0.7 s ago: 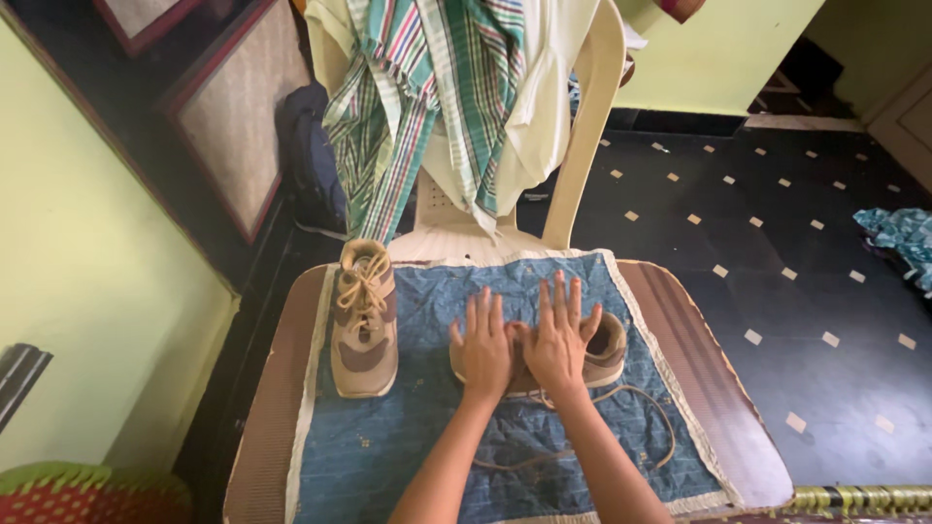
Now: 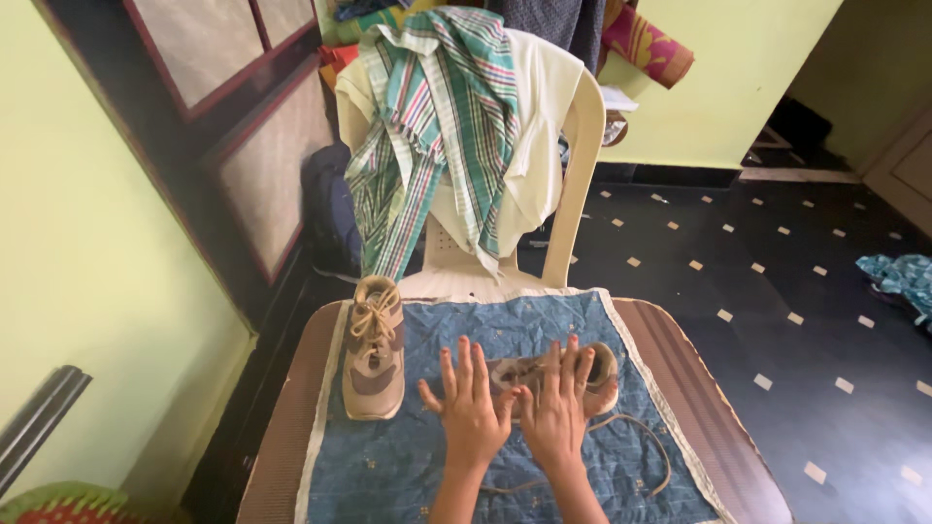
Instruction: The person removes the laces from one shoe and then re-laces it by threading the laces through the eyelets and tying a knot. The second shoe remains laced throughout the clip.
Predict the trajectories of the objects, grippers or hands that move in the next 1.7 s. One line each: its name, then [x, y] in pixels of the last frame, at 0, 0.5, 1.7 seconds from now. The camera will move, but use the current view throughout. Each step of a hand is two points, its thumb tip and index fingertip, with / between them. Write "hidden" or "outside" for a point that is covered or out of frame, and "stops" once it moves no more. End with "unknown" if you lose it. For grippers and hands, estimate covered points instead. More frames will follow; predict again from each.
left hand: [513, 386]/[472, 347] [523, 417]/[464, 361] [533, 434]/[466, 368]
right hand: [521, 386]/[559, 345] [562, 410]/[598, 368] [572, 423]/[606, 376]

